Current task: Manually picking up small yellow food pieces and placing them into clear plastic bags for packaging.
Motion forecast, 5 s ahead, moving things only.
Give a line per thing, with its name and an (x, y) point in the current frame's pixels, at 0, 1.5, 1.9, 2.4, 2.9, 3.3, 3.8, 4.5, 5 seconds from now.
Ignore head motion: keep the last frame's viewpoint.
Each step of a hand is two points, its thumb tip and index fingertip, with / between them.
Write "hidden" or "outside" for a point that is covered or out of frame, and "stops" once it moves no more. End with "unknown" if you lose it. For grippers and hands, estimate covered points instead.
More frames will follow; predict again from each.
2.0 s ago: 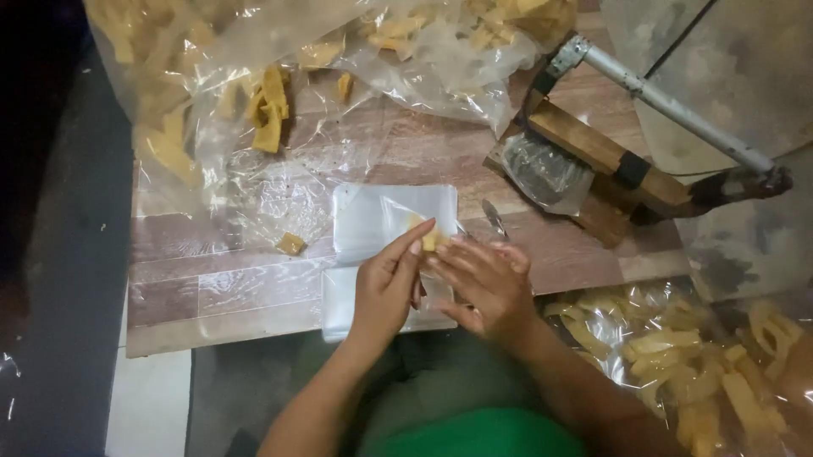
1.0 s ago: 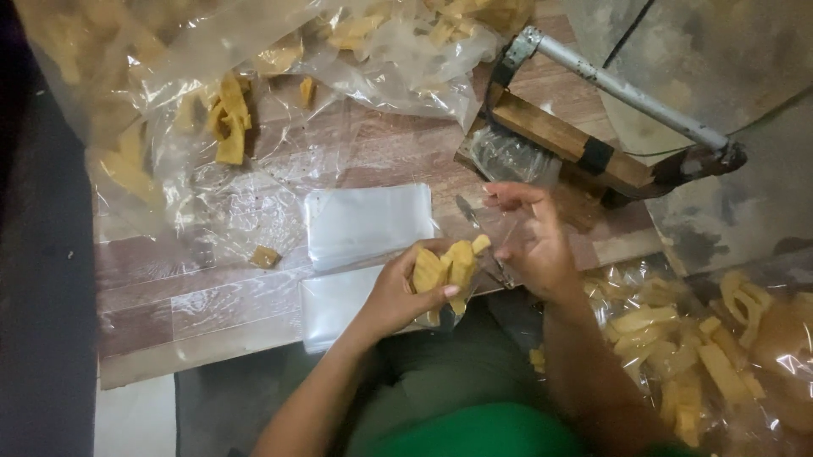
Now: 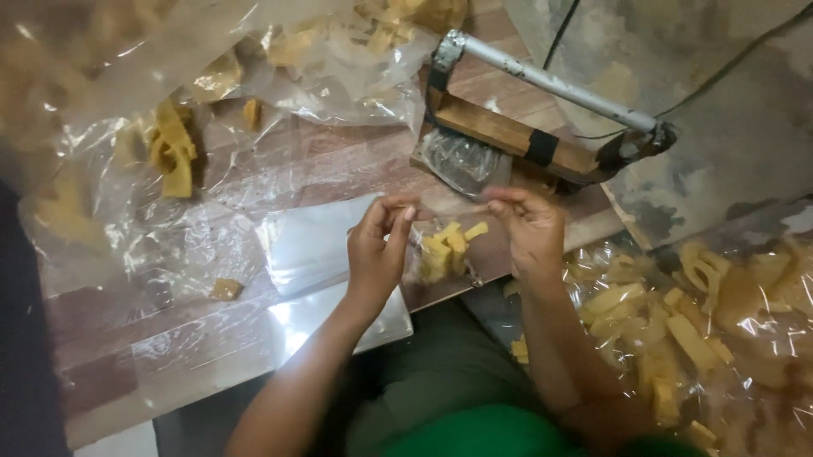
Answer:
small clear bag of yellow pieces: (448, 244) (512, 154) (465, 219) (431, 243) (446, 310) (477, 269) outside hidden hidden
left hand: (409, 211)/(416, 199) (498, 88)/(499, 87) (467, 189)/(465, 186) (404, 241)/(362, 193) (471, 347)/(443, 284) (484, 274)/(458, 230) (567, 326)/(570, 276) (440, 288)/(440, 259) (351, 269)/(328, 245)
right hand: (491, 202)/(492, 185) (579, 124)/(576, 122) (474, 174)/(468, 180) (429, 268)/(448, 225) (444, 314)/(439, 273) (474, 296)/(513, 248) (787, 278)/outside (721, 240)/(772, 230) (383, 209)/(384, 198)

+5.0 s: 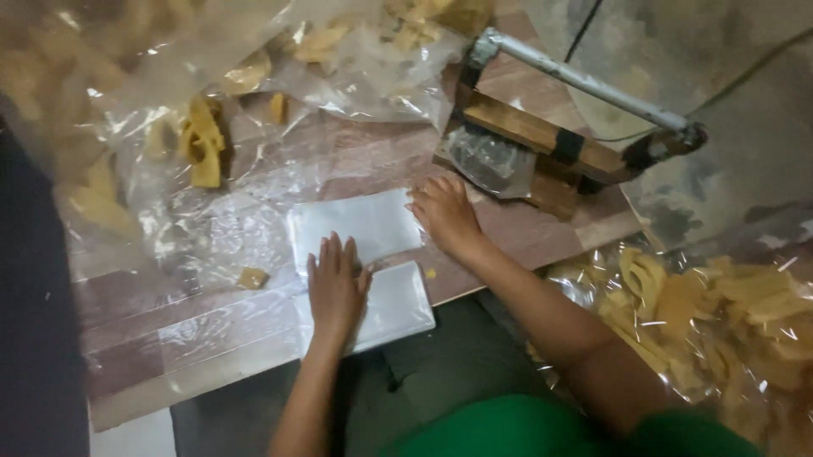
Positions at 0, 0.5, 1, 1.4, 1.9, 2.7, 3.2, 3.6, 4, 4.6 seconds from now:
metal tongs with pink band: (456, 237) (456, 237) (456, 237) (456, 237) (456, 237) (456, 237) (456, 237) (475, 274) (453, 223) (452, 224)
small clear plastic bag: (360, 226) (360, 226) (356, 228) (357, 228) (358, 228) (383, 237) (360, 276) (367, 287) (370, 289) (399, 282)
left hand: (374, 266)/(352, 241) (372, 263)/(350, 239) (371, 262)/(351, 239) (370, 259)/(349, 237) (369, 260)/(348, 238) (338, 255)/(346, 255) (303, 261)/(324, 284) (311, 267)/(331, 291) (322, 272)/(342, 297) (377, 278)/(382, 293)
right hand: (408, 207)/(409, 196) (401, 206)/(405, 192) (392, 193)/(396, 190) (394, 196)/(400, 191) (401, 191)/(397, 181) (447, 212)/(446, 210) (492, 237)/(505, 213) (468, 289)/(487, 242) (446, 240)/(464, 189) (403, 306)/(418, 257)

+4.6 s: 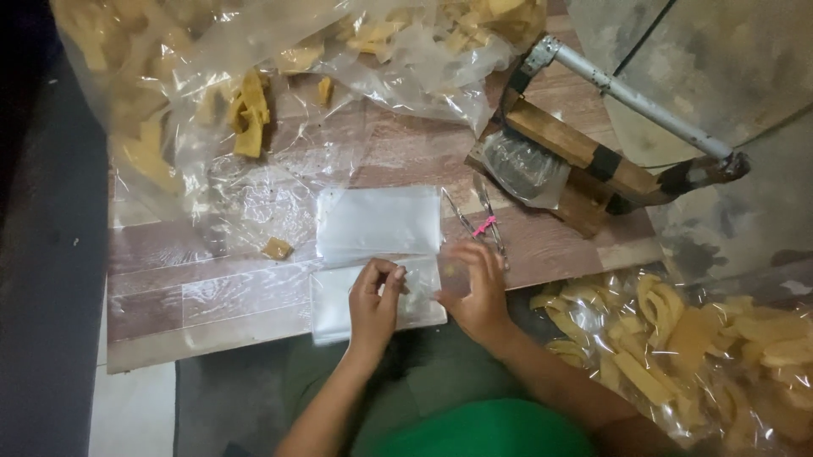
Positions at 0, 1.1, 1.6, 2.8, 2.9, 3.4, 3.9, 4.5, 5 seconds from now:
metal tongs with pink band: (481, 225) (480, 218) (458, 222) (293, 151) (279, 148) (350, 171) (420, 249) (439, 245) (425, 261)
small clear plastic bag: (422, 275) (381, 251) (378, 245) (339, 246) (336, 244) (333, 235) (351, 246) (355, 261) (343, 263)
yellow food piece: hidden hidden (247, 131) (247, 131) (243, 132) (291, 148) (345, 237) (343, 248) (345, 250)
left hand: (400, 268)/(404, 284) (389, 274)/(381, 243) (378, 258)/(379, 231) (330, 269)/(329, 243) (328, 274)/(326, 246) (305, 255)/(313, 232) (326, 242)/(333, 216) (329, 244)/(336, 221) (352, 251)/(350, 225)
right hand: (424, 298)/(444, 253) (477, 241)/(501, 207) (460, 230)/(460, 229) (305, 161)/(316, 172) (289, 158)/(299, 169) (369, 186)/(370, 177) (432, 264)/(429, 238) (462, 269)/(453, 234) (448, 273)/(441, 248)

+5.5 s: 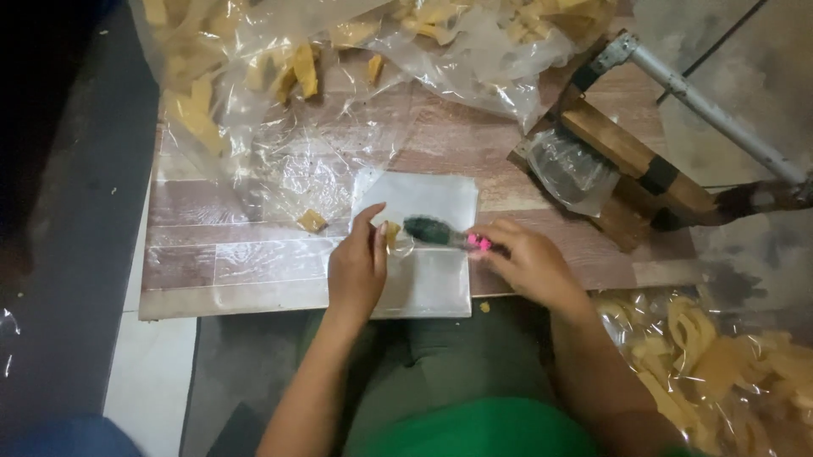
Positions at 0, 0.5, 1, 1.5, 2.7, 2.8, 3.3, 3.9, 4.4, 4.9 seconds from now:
metal tongs with pink band: (455, 237) (374, 130) (341, 110) (493, 237) (484, 258) (477, 258) (470, 235) (386, 126) (337, 41) (367, 107)
small clear plastic bag: (391, 244) (372, 239) (369, 247) (385, 240) (405, 229) (402, 227) (404, 238) (359, 242) (372, 265) (370, 263)
yellow food piece: (390, 232) (366, 234) (361, 240) (382, 230) (376, 215) (371, 216) hidden hidden hidden hidden
long yellow food strip: (306, 70) (306, 70) (300, 77) (419, 203) (413, 225) (407, 222) (408, 235) (367, 251) (374, 270) (374, 274)
left hand: (383, 229)/(382, 209) (353, 247)/(357, 230) (347, 258)/(347, 234) (365, 239)/(371, 224) (455, 272)/(467, 248) (456, 276)/(473, 255) (400, 257)/(402, 221) (327, 218)/(346, 214) (349, 242)/(347, 219) (365, 256)/(348, 220)
right hand: (481, 258)/(471, 235) (380, 146)/(387, 137) (354, 129)/(355, 125) (508, 249)/(500, 232) (504, 275)/(499, 252) (497, 275)/(490, 252) (498, 256)/(491, 231) (399, 152)/(402, 126) (356, 53)/(356, 47) (401, 122)/(398, 113)

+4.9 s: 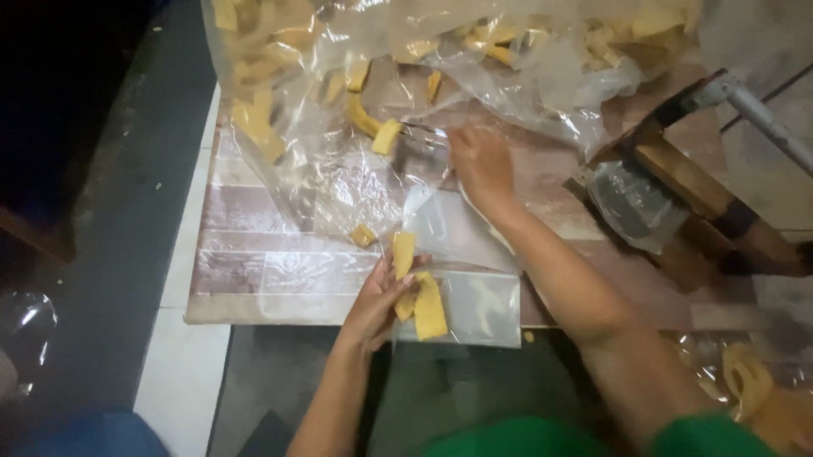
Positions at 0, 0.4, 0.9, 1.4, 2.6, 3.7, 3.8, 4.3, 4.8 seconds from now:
metal tongs with pink band: (428, 132) (503, 215) (537, 256) (555, 267) (573, 272) (651, 303) stops
small clear plastic bag: (419, 289) (441, 300) (466, 308) (472, 313) (470, 320) (505, 337) (499, 339) (549, 307) (582, 296)
long yellow food strip: (429, 307) (436, 330) (457, 339) (463, 341) (450, 351) hidden hidden hidden hidden
yellow food slice: (386, 137) (449, 225) (477, 261) (484, 267) (488, 282) hidden hidden hidden hidden
left hand: (417, 283)/(400, 242) (442, 298)/(419, 250) (481, 309)/(458, 254) (478, 311)/(465, 255) (483, 325)/(479, 300) (517, 295)/(531, 275) (520, 294)/(534, 276) (558, 298)/(561, 271) (574, 261)/(584, 258)
right hand: (460, 149)/(459, 140) (555, 227)/(549, 213) (566, 265)/(560, 241) (581, 279)/(574, 252) (587, 297)/(574, 261) (546, 313)/(550, 312) (545, 321)/(563, 311) (584, 284)/(590, 283) (648, 271)/(640, 264)

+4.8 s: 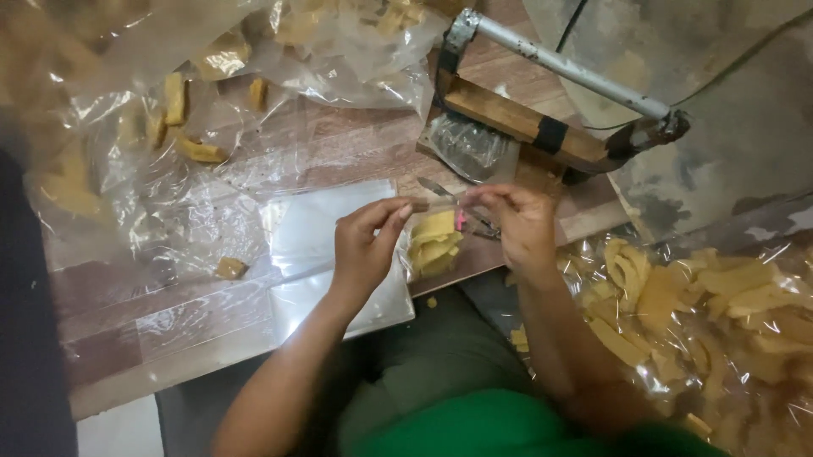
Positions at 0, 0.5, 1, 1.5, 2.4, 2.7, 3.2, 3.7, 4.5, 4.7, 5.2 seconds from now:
small clear plastic bag: (432, 237) (465, 202) (508, 148) (513, 145) (417, 228) (430, 269) (426, 256) (812, 260) hidden hidden hidden
left hand: (408, 209)/(415, 203) (446, 178)/(454, 170) (506, 75)/(504, 77) (508, 67)/(509, 70) (368, 195)/(369, 193) (461, 306)/(428, 238) (438, 259)/(416, 224) (470, 257)/(478, 222) (360, 262)/(356, 244) (359, 267)/(355, 247) (331, 226)/(316, 199)
right hand: (482, 194)/(475, 190) (519, 185)/(520, 181) (586, 112)/(580, 117) (591, 106)/(582, 109) (434, 243)/(458, 188) (435, 305)/(446, 244) (438, 288)/(468, 222) (785, 268)/outside (414, 236)/(408, 217) (382, 199)/(384, 164) (378, 187)/(375, 167)

